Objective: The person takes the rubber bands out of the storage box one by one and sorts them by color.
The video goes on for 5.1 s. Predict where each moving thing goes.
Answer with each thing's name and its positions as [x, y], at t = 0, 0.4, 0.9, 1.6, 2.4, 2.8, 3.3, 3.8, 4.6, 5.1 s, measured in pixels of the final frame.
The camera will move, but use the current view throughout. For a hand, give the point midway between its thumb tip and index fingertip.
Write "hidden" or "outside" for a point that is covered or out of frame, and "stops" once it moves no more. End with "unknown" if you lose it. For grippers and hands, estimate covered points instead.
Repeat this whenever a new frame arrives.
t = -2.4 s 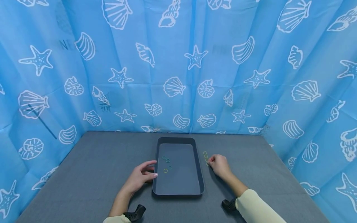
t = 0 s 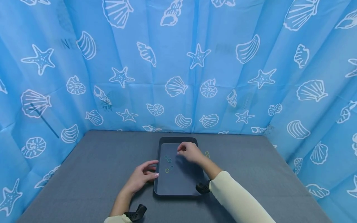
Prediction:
yellow rubber band: [167, 170] [167, 170] [167, 170] [167, 170] [167, 171] [167, 169] [170, 160] [180, 159] [199, 164] [209, 169]
right hand: [181, 153] [177, 161] [174, 163] [170, 167] [170, 170] [171, 166] [175, 159] [183, 157] [204, 161] [214, 168]

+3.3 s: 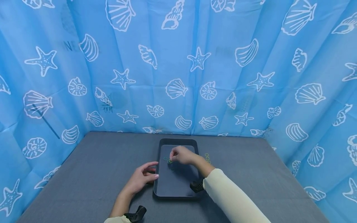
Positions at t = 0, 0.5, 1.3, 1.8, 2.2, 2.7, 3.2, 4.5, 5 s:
yellow rubber band: [170, 162] [179, 160] [199, 165] [209, 170] stops
right hand: [175, 160] [183, 158] [204, 163] [213, 169] [215, 170] [215, 169] [215, 170] [210, 153] [189, 151]

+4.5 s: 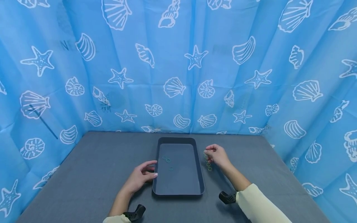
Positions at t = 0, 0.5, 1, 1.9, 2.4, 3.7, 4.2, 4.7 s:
green rubber band: [171, 167] [171, 167] [171, 167] [170, 167] [171, 168] [176, 157] [188, 150] [199, 150]
right hand: [209, 151] [188, 149] [177, 155] [173, 166] [173, 168] [180, 155] [192, 148] [203, 148]

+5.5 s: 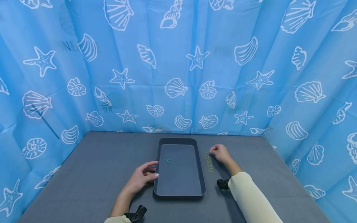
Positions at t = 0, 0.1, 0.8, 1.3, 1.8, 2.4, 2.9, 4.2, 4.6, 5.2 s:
right hand: [214, 152] [214, 153] [215, 154] [215, 153] [216, 151] [215, 145] [200, 134] [173, 158] stops

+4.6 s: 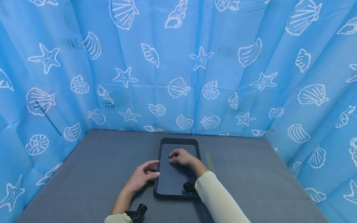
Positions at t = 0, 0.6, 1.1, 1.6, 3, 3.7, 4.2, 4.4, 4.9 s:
green rubber band: [170, 160] [170, 160] [170, 160] [171, 160] [173, 160] [186, 151] [201, 152] [205, 154] [211, 157]
right hand: [173, 159] [174, 160] [174, 159] [174, 159] [176, 158] [190, 150] [205, 150] [209, 152] [215, 156]

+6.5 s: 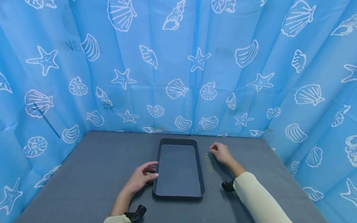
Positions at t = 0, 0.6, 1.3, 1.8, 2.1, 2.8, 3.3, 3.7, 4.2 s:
green rubber band: [170, 161] [170, 161] [170, 161] [170, 161] [170, 161] [171, 161] [171, 161] [171, 156] [177, 149]
right hand: [214, 150] [202, 142] [188, 143] [178, 151] [174, 158] [174, 161] [174, 160] [175, 154] [181, 148]

